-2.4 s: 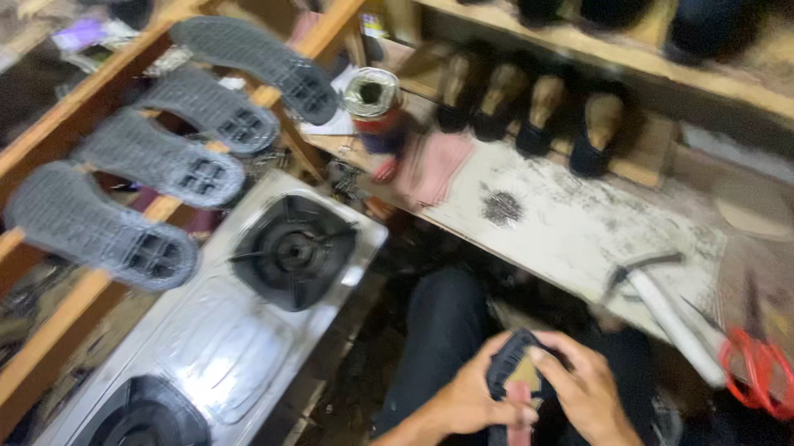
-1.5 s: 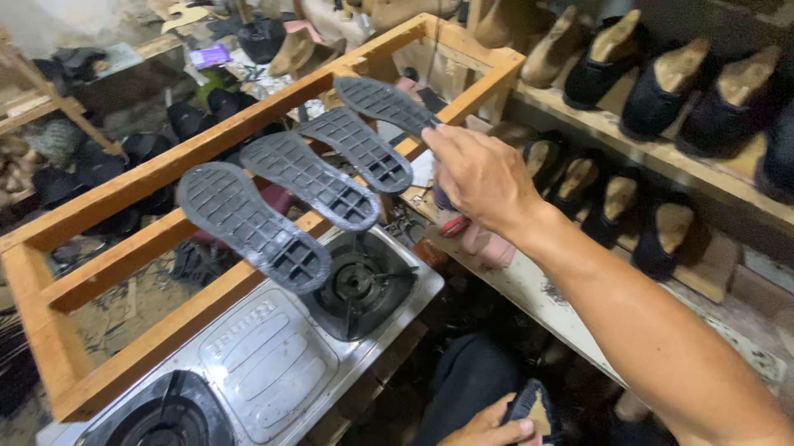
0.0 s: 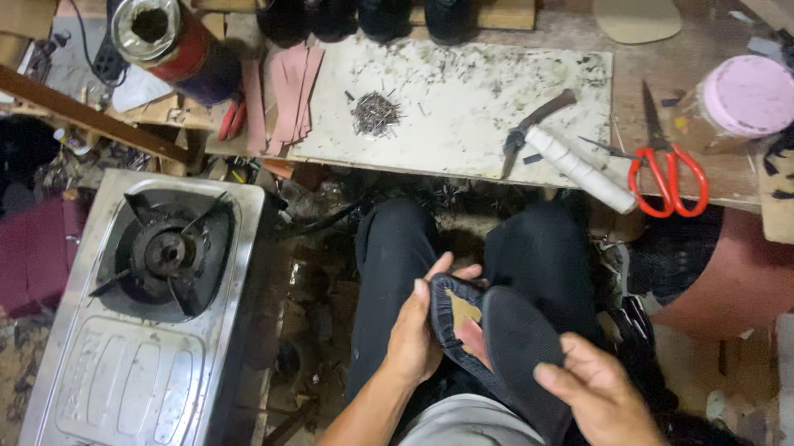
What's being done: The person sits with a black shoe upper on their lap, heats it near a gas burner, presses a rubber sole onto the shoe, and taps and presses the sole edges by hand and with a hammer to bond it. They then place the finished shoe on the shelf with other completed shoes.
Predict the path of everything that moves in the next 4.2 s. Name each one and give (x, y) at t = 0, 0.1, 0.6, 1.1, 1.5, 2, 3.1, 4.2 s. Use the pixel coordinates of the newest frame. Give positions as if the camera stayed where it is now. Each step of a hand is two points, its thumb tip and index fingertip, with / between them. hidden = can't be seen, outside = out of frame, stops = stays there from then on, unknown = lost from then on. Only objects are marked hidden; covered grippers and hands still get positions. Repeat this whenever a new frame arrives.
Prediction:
black shoe upper on a wooden last: (464, 332) (451, 330) (446, 337) (452, 311) (449, 335) (448, 353) (458, 366) (471, 297)
black rubber sole: (527, 365) (506, 366) (495, 359) (491, 375) (475, 389) (452, 400) (454, 401) (489, 332)
left hand: (416, 280)/(451, 257) (420, 283)/(456, 259) (424, 287)/(459, 262) (448, 323)/(456, 287) (429, 349)/(431, 311) (414, 367)/(415, 348) (424, 383)/(429, 358) (462, 352)/(456, 316)
right hand: (544, 374)/(529, 349) (520, 374)/(508, 353) (508, 360)/(499, 348) (502, 377)/(491, 361) (477, 391)/(474, 383) (457, 400)/(461, 395) (476, 394)/(481, 390) (520, 297)/(523, 267)

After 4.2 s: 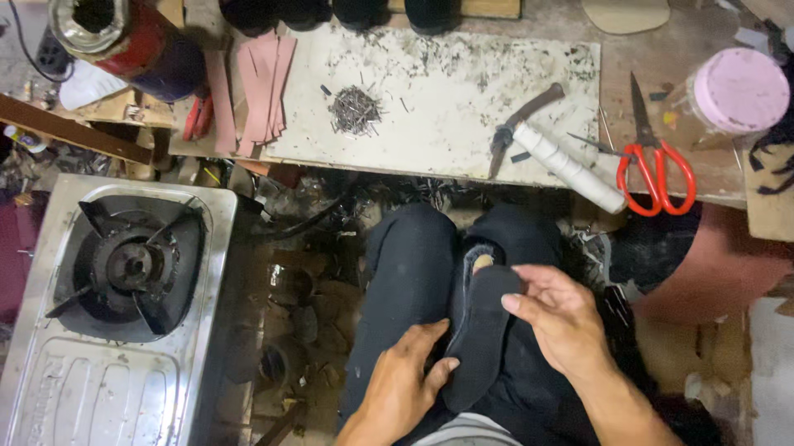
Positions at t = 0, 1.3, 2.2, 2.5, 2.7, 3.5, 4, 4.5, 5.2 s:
black shoe upper on a wooden last: (462, 304) (452, 295) (476, 347) (481, 343) (482, 342) (450, 381) (412, 385) (420, 388) (431, 387)
black rubber sole: (480, 337) (480, 312) (499, 373) (496, 392) (498, 392) (456, 414) (415, 416) (422, 419) (434, 416)
left hand: (454, 362)/(446, 324) (474, 275)/(471, 232) (515, 341)/(502, 286) (512, 356)/(497, 316) (503, 384)/(488, 326) (454, 402)/(449, 361) (398, 430)/(392, 381) (398, 426)/(395, 400) (403, 429)/(401, 403)
right hand: (511, 301)/(514, 270) (497, 282)/(502, 262) (528, 335)/(534, 310) (518, 361)/(531, 337) (517, 384)/(527, 359) (469, 399)/(481, 377) (433, 415)/(438, 396) (444, 419)/(459, 397) (459, 401)/(477, 394)

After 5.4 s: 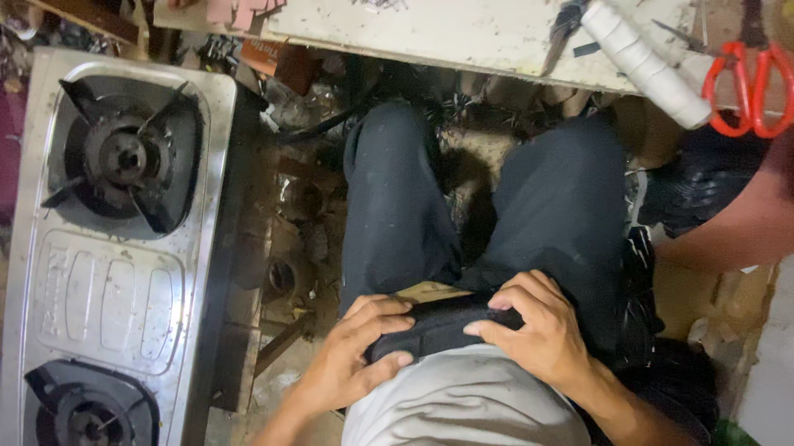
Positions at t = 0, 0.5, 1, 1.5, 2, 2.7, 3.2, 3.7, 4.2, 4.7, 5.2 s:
black shoe upper on a wooden last: (444, 310) (500, 321) (495, 331) (496, 333) (491, 345) (470, 330) (478, 287) (487, 299) (496, 296) (505, 322) (431, 325)
black rubber sole: (444, 338) (496, 350) (494, 363) (487, 364) (487, 372) (449, 300) (445, 271) (458, 288) (467, 289) (476, 307) (464, 323)
left hand: (411, 358)/(414, 319) (483, 349)/(484, 289) (487, 363)/(491, 297) (483, 362)/(488, 312) (476, 376)/(486, 322) (449, 268)/(460, 249) (436, 242)/(452, 211) (468, 297)/(442, 235) (472, 332)/(447, 230) (479, 262)/(483, 218) (453, 295)/(467, 224)
right hand: (473, 326)/(496, 304) (510, 343)/(521, 307) (500, 352)/(519, 348) (496, 354)/(515, 322) (502, 374)/(515, 337) (548, 324)/(536, 270) (486, 306)/(491, 249) (493, 327)/(506, 271) (504, 329)/(512, 274) (516, 283)/(511, 243) (515, 270)/(499, 234)

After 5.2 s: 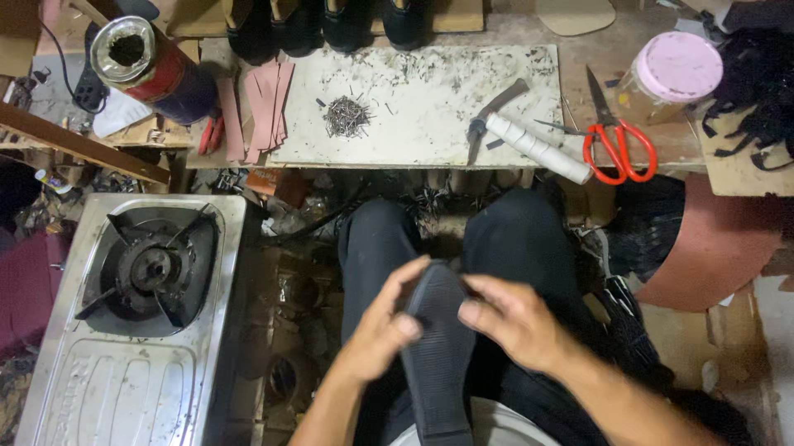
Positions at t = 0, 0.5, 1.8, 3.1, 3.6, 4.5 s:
black shoe upper on a wooden last: (412, 359) (427, 332) (440, 290) (523, 353) (477, 299) (463, 299)
black rubber sole: (439, 353) (454, 329) (471, 276) (545, 354) (502, 288) (486, 302)
hammer with white wrapped handle: (520, 139) (513, 125) (538, 319) (628, 358) (574, 407) (557, 396)
left hand: (420, 321)/(428, 270) (408, 246)/(431, 226) (482, 265)/(466, 232) (544, 413)/(530, 272) (452, 320)/(495, 310) (455, 298)/(481, 303)
right hand: (472, 301)/(458, 277) (500, 132)/(497, 100) (517, 284)/(513, 283) (593, 350)/(571, 300) (531, 403)/(560, 345) (516, 374)/(522, 354)

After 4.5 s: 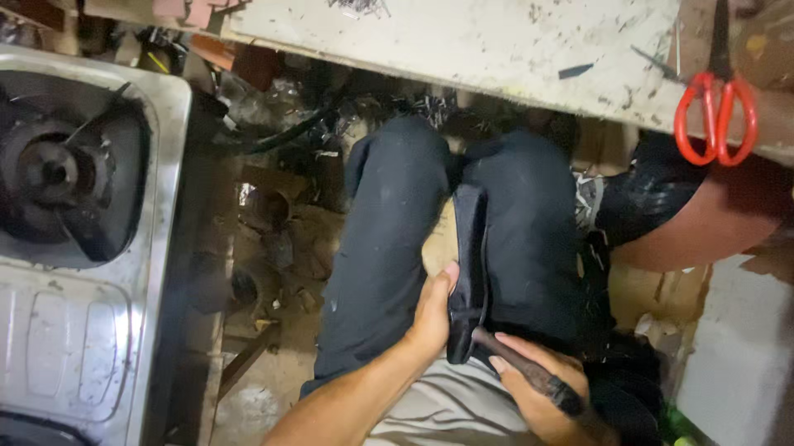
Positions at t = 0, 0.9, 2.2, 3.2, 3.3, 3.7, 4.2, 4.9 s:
black shoe upper on a wooden last: (459, 266) (466, 275) (466, 280) (477, 270) (477, 274) (480, 257) (485, 366) (449, 314)
black rubber sole: (484, 275) (494, 282) (500, 288) (512, 273) (512, 278) (518, 260) (532, 381) (494, 299)
hammer with white wrapped handle: (536, 382) (543, 321) (546, 326) (581, 296) (577, 302) (591, 285) (604, 379) (573, 374)
left hand: (451, 267)/(476, 271) (449, 285)/(476, 290) (489, 220)/(484, 206) (506, 233)/(507, 215) (505, 237)/(504, 220) (501, 244)/(503, 187) (494, 423)/(511, 348) (407, 288)/(452, 311)
right hand: (502, 358)/(510, 335) (522, 289)/(512, 298) (523, 294)/(513, 286) (565, 266)/(545, 265) (559, 272)/(542, 273) (586, 265)/(555, 242) (571, 378)/(548, 342) (513, 430)/(534, 401)

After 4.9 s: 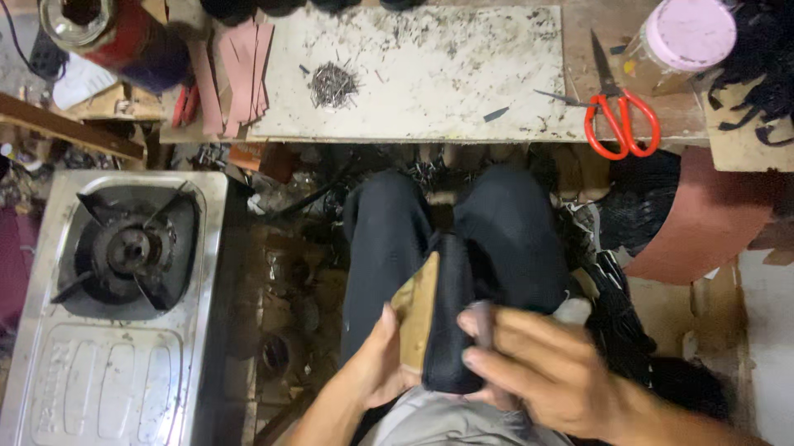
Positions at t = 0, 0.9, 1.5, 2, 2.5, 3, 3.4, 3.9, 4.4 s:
black shoe upper on a wooden last: (434, 316) (461, 292) (458, 296) (458, 291) (460, 244) (447, 238) (457, 236) stops
black rubber sole: (469, 297) (487, 288) (486, 294) (478, 311) (458, 218) (447, 215) stops
hammer with white wrapped handle: (515, 325) (554, 351) (534, 295) (552, 335) (509, 298) (513, 242) (507, 257) (534, 264) (608, 281)
left hand: (394, 296)/(439, 316) (451, 298)/(462, 291) (449, 297)/(462, 287) (435, 315)/(449, 281) (392, 220)/(393, 201) (390, 211)/(392, 197) (383, 209)/(386, 196) stops
right hand: (484, 388)/(481, 343) (526, 341)/(520, 331) (501, 270)/(507, 288) (530, 309)/(538, 322) (517, 335)/(520, 302) (500, 278)/(507, 256) (495, 275)/(502, 245) (520, 286)/(527, 263) (541, 271)/(540, 271)

